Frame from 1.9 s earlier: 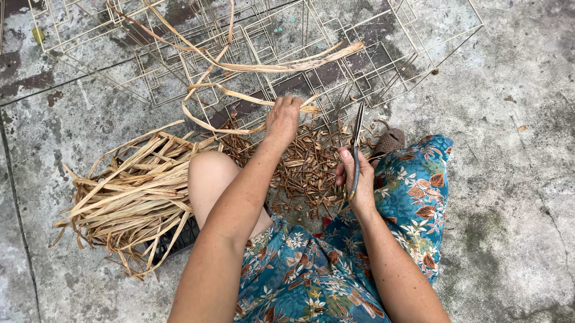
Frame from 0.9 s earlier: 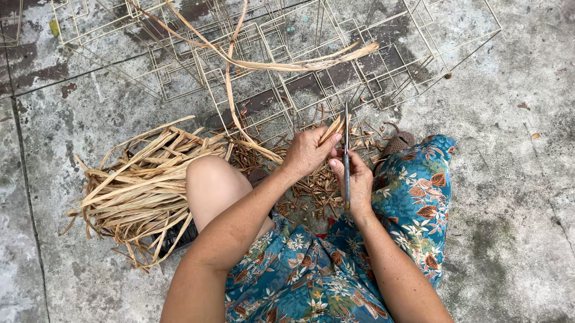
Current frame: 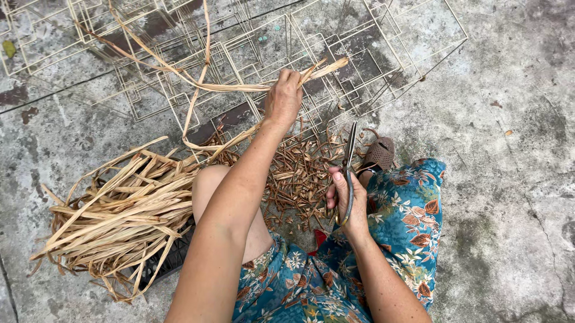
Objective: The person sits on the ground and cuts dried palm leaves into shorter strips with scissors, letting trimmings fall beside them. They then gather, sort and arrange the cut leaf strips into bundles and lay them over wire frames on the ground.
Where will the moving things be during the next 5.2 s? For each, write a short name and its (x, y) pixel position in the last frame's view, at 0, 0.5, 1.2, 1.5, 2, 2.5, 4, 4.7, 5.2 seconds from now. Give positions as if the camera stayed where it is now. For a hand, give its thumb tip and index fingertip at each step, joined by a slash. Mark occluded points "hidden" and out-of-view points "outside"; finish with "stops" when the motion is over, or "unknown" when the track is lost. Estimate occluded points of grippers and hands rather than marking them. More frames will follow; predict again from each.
metal scissors: (348, 170) (354, 162) (324, 160) (321, 162) (330, 161) (336, 165) (329, 156) (335, 145) (396, 148)
bunch of long dried palm leaf strips: (247, 135) (250, 123) (235, 158) (239, 163) (246, 167) (219, 139) (241, 170) (273, 172) (347, 177)
left hand: (300, 89)/(298, 81) (314, 103)/(304, 102) (307, 138)/(301, 125) (307, 138)/(309, 131) (320, 142)/(320, 140) (278, 91)/(271, 85) (306, 147)/(306, 132) (350, 169)/(345, 158) (309, 199)/(324, 179)
right hand: (337, 173)/(329, 172) (340, 167)/(338, 160) (306, 171)/(317, 152) (303, 173)/(318, 150) (314, 168)/(319, 159) (322, 170)/(318, 169) (316, 161)/(315, 157) (308, 185)/(314, 156) (355, 184)/(369, 153)

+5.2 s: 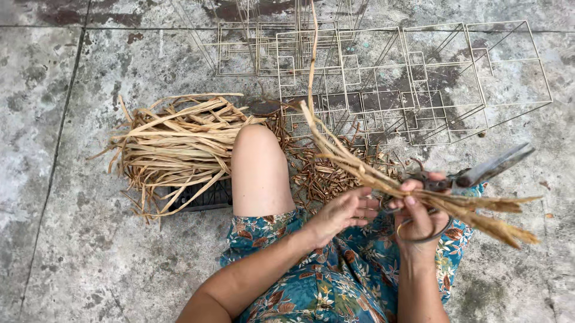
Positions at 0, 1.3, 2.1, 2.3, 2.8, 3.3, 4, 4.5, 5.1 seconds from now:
metal scissors: (458, 179) (381, 183) (371, 174) (365, 177) stops
bunch of long dried palm leaf strips: (400, 190) (296, 160) (297, 168) (296, 169) (296, 170) (296, 173) (294, 173) stops
left hand: (358, 195)/(373, 187) (317, 148)/(328, 145) (321, 156)/(315, 168) (320, 156)/(315, 168) (323, 159)/(324, 155) (325, 164)/(331, 154) (322, 164)/(324, 157) (325, 169)/(326, 162) (326, 170)/(327, 164)
right hand: (407, 198)/(429, 176) (366, 191)/(381, 166) (358, 192)/(375, 171) (353, 196)/(368, 173) (352, 196)/(365, 176) (352, 193)/(353, 178) (351, 194)/(350, 185) (357, 191)/(349, 188) (361, 190)/(348, 186)

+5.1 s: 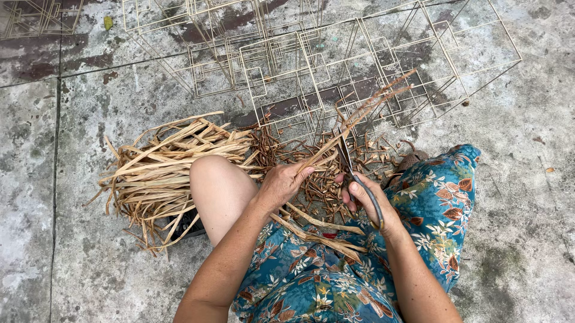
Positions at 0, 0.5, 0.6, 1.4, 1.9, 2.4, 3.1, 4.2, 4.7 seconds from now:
metal scissors: (350, 172) (363, 169) (368, 170) (386, 169) (376, 167) (354, 173) (395, 165) (413, 158) (408, 165)
bunch of long dried palm leaf strips: (284, 183) (285, 183) (283, 182) (282, 182) (283, 186) (268, 189) (260, 188) (256, 188) (152, 160)
left hand: (312, 170)/(314, 163) (311, 170)/(313, 161) (310, 169)/(311, 162) (309, 168)/(310, 165) (310, 175)/(312, 168) (289, 172)/(305, 173) (278, 167)/(292, 167) (253, 150)/(268, 142) (29, 154)/(42, 132)
right hand: (349, 183)/(337, 181) (353, 180)/(346, 180) (359, 179)/(350, 175) (366, 176)/(367, 168) (359, 172)/(360, 168) (357, 175)/(337, 174) (371, 166)/(377, 152) (411, 159)/(402, 156) (428, 160)/(416, 159)

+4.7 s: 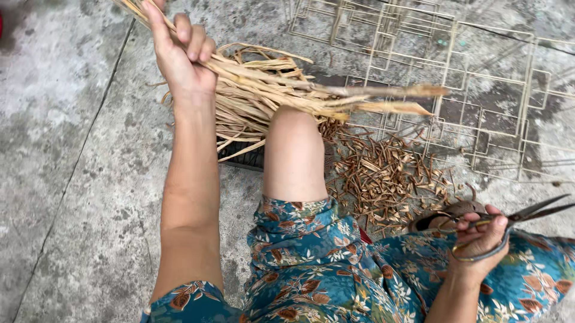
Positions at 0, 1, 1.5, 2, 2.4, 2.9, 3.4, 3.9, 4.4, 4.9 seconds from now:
metal scissors: (506, 222) (469, 172) (466, 104) (450, 100) (442, 98) stops
left hand: (144, 11)/outside (242, 129)/(240, 117) (273, 255)/(270, 232) (245, 122)/(243, 121) (256, 118)/(250, 108) (289, 178)/(282, 153) (322, 171)/(320, 143) (327, 171)/(323, 140) (278, 153)/(257, 129) (252, 150)/(246, 142)
right hand: (505, 221)/(488, 211) (454, 183)/(464, 177) (461, 128)/(479, 111) (451, 122)/(472, 102) (463, 128)/(477, 113) outside (565, 246)/outside (436, 155)/(452, 153) (379, 134)/(384, 123) (338, 120)/(343, 111)

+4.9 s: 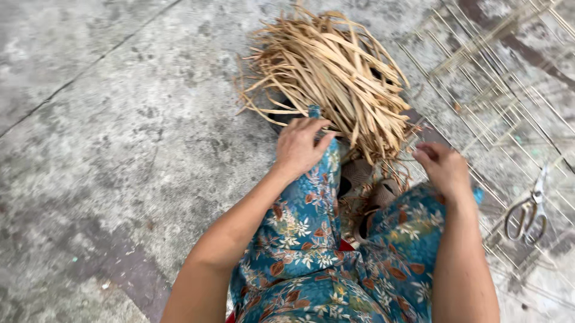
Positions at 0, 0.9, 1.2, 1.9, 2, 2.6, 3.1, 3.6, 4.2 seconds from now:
bunch of dried palm leaf strips: hidden hidden hidden (343, 79) (340, 78) (335, 67) (339, 92) (335, 106) (349, 108)
left hand: (331, 137)/(327, 124) (295, 130)/(292, 119) (297, 111)/(296, 101) (304, 98)/(310, 93) (306, 97)/(312, 91) (356, 95)/(385, 68) (303, 84)/(300, 82) (331, 109)/(344, 92) (351, 117)/(351, 110)
right hand: (416, 155)/(421, 149) (387, 105)/(393, 94) (391, 106)/(397, 95) (362, 101)/(367, 95) (363, 92)/(366, 91) (369, 99)/(372, 85) (370, 118)/(385, 98) (373, 118)/(375, 115) (397, 109)/(390, 96)

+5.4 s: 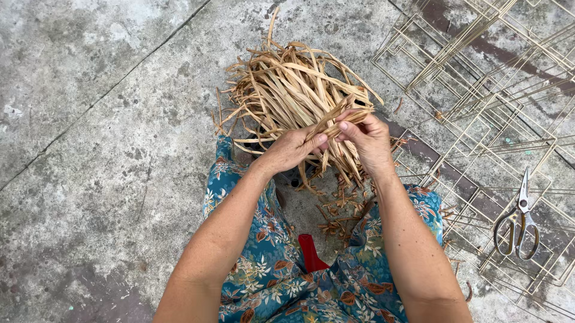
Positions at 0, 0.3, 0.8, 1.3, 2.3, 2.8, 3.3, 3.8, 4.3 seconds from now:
bunch of dried palm leaf strips: (322, 132) (323, 143) (308, 126) (296, 117) (289, 109) (311, 122) (326, 130) (324, 135) (297, 133)
left hand: (324, 138)/(328, 133) (329, 154)/(330, 150) (320, 135)/(316, 132) (308, 123)/(313, 117) (298, 119)/(303, 116) (311, 129)/(318, 118) (323, 140)/(320, 131) (327, 154)/(318, 144) (311, 150)/(306, 126)
right hand: (340, 125)/(339, 117) (335, 137)/(334, 124) (344, 143)/(352, 124) (338, 129)/(342, 106) (327, 144)/(345, 127) (342, 137)/(344, 143) (347, 141)/(346, 134) (361, 123)/(357, 119) (338, 115)/(341, 92)

